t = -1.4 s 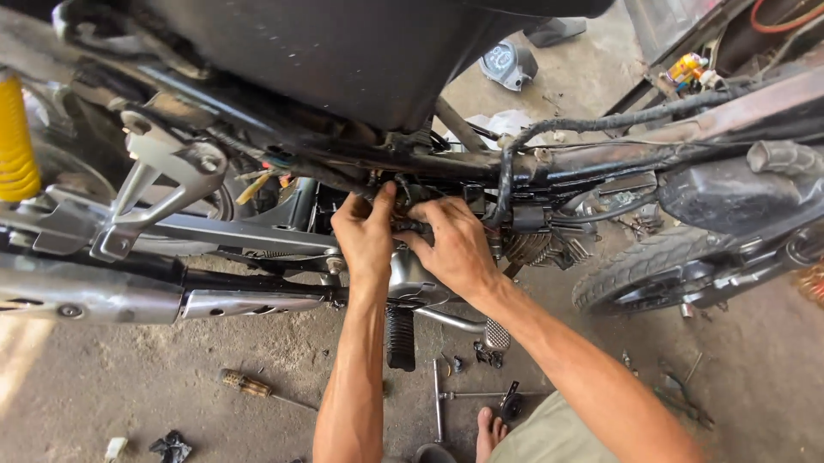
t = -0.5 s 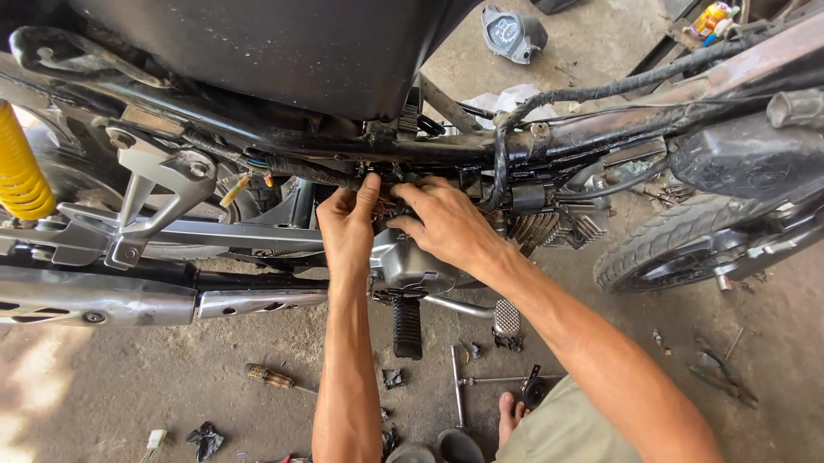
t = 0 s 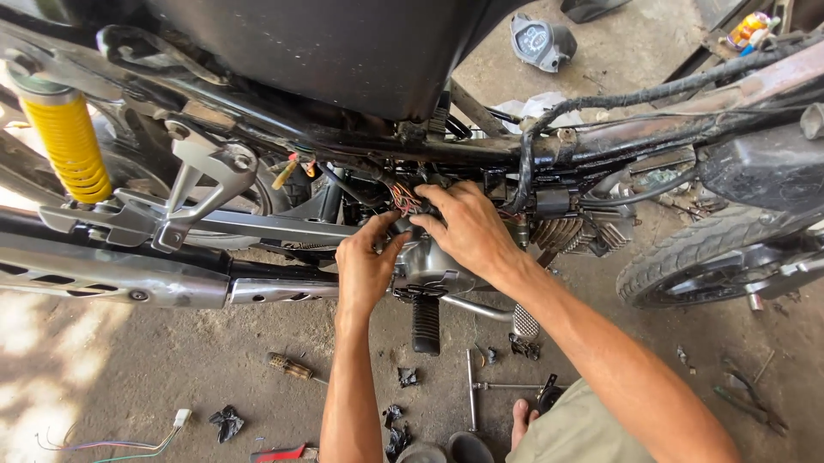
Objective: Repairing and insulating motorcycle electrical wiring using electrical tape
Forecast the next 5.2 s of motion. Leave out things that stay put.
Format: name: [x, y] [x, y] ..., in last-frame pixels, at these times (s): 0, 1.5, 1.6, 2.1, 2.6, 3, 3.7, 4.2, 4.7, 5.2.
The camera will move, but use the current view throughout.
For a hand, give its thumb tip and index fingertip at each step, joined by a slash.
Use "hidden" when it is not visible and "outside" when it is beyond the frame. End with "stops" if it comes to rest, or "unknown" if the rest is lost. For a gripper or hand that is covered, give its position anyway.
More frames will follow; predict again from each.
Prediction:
roll of black electrical tape: [397, 226] [421, 229] [437, 202] [419, 221] [406, 236] [405, 231] hidden hidden [400, 237] [403, 243]
left hand: [409, 237]/[400, 216] [422, 238]/[417, 225] [438, 211]/[430, 206] [491, 174]/[473, 169] [424, 238]/[414, 211] [431, 227]/[419, 205] [451, 172]/[459, 170] [382, 217]/[383, 208] [420, 225]/[415, 216] [420, 253]/[406, 242]
right hand: [421, 219]/[421, 192] [429, 220]/[426, 207] [433, 223]/[435, 211] [442, 221]/[444, 208] [429, 226]/[430, 210] [425, 222]/[432, 211] [435, 220]/[432, 210] [432, 216]/[442, 198] [416, 223]/[422, 208] [434, 234]/[436, 212]

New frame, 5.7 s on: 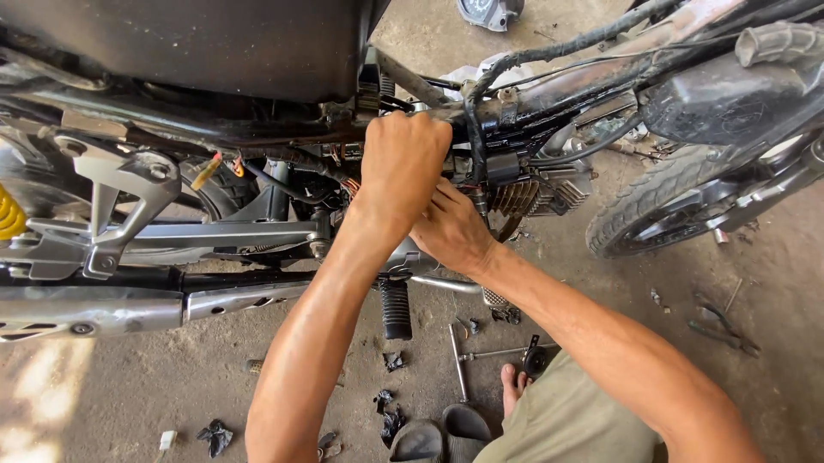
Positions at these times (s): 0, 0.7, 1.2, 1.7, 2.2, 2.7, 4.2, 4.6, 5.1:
roll of black electrical tape: [367, 228] [369, 221] [351, 223] [351, 168] [370, 171] [366, 166] [345, 157] [333, 165] [350, 167]
wiring harness with colored wires: [353, 188] [343, 191] [346, 189] [349, 196] [359, 194] [386, 198] [325, 191] [318, 201] [326, 200]
left hand: [421, 137]/[428, 145] [395, 220]/[372, 193] [355, 242]/[331, 220] [365, 214]/[362, 182] [363, 184]/[350, 160] [365, 186]/[361, 154] [337, 186]/[330, 163] [331, 190]/[321, 167] [329, 192]/[328, 172]
right hand: [400, 208]/[399, 208] [388, 211]/[388, 194] [397, 215]/[391, 194] [382, 229]/[382, 192] [370, 220]/[374, 179] [376, 220]/[374, 184] [352, 169]/[375, 145] [341, 172]/[352, 155] [353, 193]/[369, 153]

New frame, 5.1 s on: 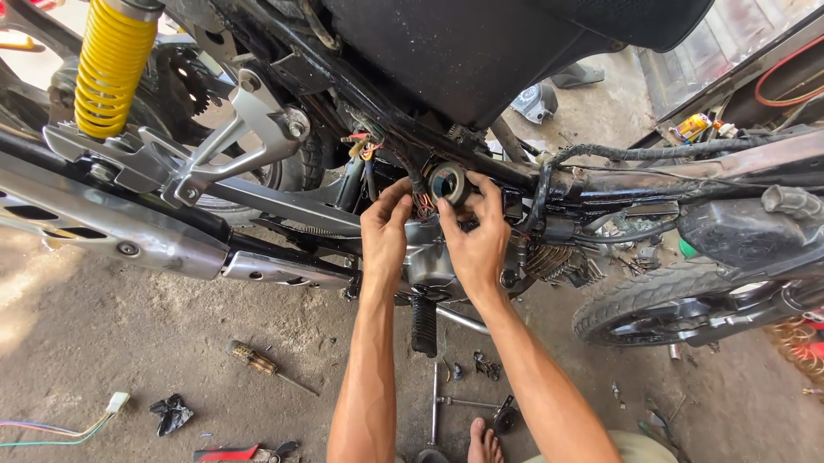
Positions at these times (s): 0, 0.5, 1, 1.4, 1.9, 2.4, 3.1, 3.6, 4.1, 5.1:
roll of black electrical tape: [447, 183] [465, 206] [501, 188] [651, 194] hidden hidden outside outside hidden hidden
strip of black electrical tape: hidden hidden hidden [530, 209] [647, 247] [760, 283] [576, 302] [532, 279] [612, 313] [641, 133]
wiring harness with colored wires: [424, 203] [432, 204] [434, 199] [438, 200] [435, 195] [456, 192] [529, 219] [529, 219] [529, 219] [462, 210]
left hand: [408, 198]/[411, 181] [446, 229]/[410, 180] [452, 212]/[428, 187] [453, 215]/[428, 184] [452, 211]/[423, 182] [453, 209]/[424, 185] [804, 449]/[812, 435] [641, 333]/[674, 323] outside [756, 73]/[731, 84]
right hand: [441, 205]/[468, 176] [465, 215]/[479, 175] [544, 188]/[541, 182] [755, 221]/[732, 195] unknown

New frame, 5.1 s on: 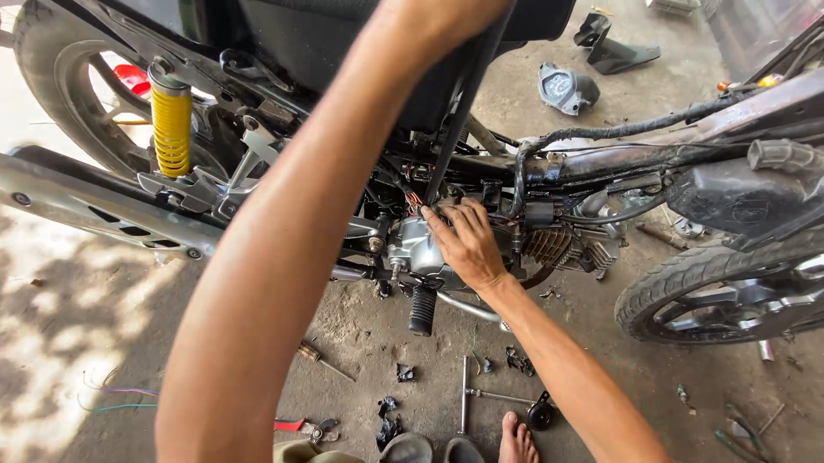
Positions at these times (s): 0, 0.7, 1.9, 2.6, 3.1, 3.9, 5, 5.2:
strip of black electrical tape: [461, 109] [430, 168] [451, 189] [388, 208] [380, 238] [445, 158] [407, 233] [401, 244]
wiring harness with colored wires: [413, 202] [406, 204] hidden [413, 213] [409, 217] [409, 211] [401, 215] [393, 212]
left hand: [522, 42]/[529, 53] [551, 30]/outside [478, 193]/[494, 154] [370, 243]/[402, 205] [330, 264]/[358, 243] [537, 74]/[570, 40] [575, 206]/[567, 184] [560, 247]/[564, 287]
right hand: [431, 225]/[422, 209] [424, 229]/[424, 206] [417, 238]/[415, 216] [431, 236]/[425, 212] [427, 239]/[413, 193] [428, 240]/[421, 203] [420, 239]/[418, 198] [404, 240]/[409, 212]

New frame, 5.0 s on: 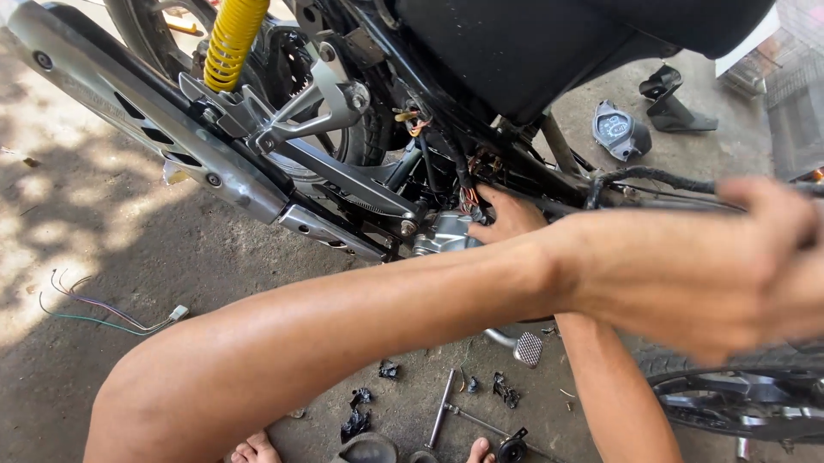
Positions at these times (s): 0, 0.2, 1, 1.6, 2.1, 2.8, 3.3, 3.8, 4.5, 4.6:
strip of black electrical tape: [526, 222] [513, 233] [531, 233] [484, 217] [514, 214] [547, 205] [541, 227] hidden hidden hidden
left hand: [747, 246]/[747, 220] [732, 286]/[740, 333] [456, 185]/[465, 172] [454, 183]/[466, 183] [508, 249]/[503, 233] [617, 177]/[602, 166] [633, 185]/[604, 186] [455, 190]/[467, 184] [476, 171]/[483, 173] [479, 171]/[485, 170]
right hand: [474, 231]/[480, 189] [461, 228]/[469, 201] [491, 176]/[498, 189] [506, 183]/[493, 201] [527, 184]/[515, 184] [473, 212]/[486, 206] [484, 213]/[494, 208] [475, 223]/[496, 184] [497, 176]/[503, 179] [496, 178]/[503, 180]

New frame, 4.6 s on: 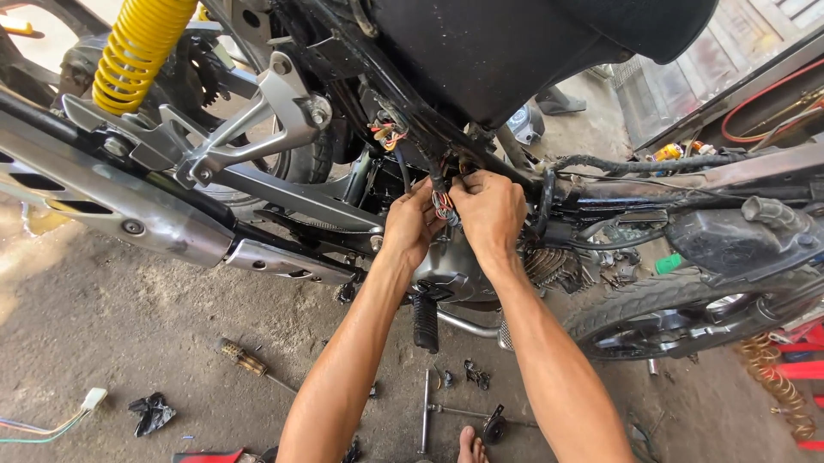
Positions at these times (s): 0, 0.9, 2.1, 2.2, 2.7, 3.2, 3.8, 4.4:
left hand: [432, 180]/[435, 178] [426, 186]/[424, 181] [412, 203]/[419, 195] [415, 207]/[419, 193] [423, 206]/[433, 184] [422, 207]/[427, 190] [414, 220]/[411, 208] [388, 271]/[376, 275]
right hand: [457, 186]/[460, 187] [455, 177]/[457, 188] [470, 209]/[473, 201] [473, 202]/[475, 196] [473, 199]/[481, 196] [485, 197]/[485, 191] [480, 177]/[473, 168] [498, 201]/[507, 195]

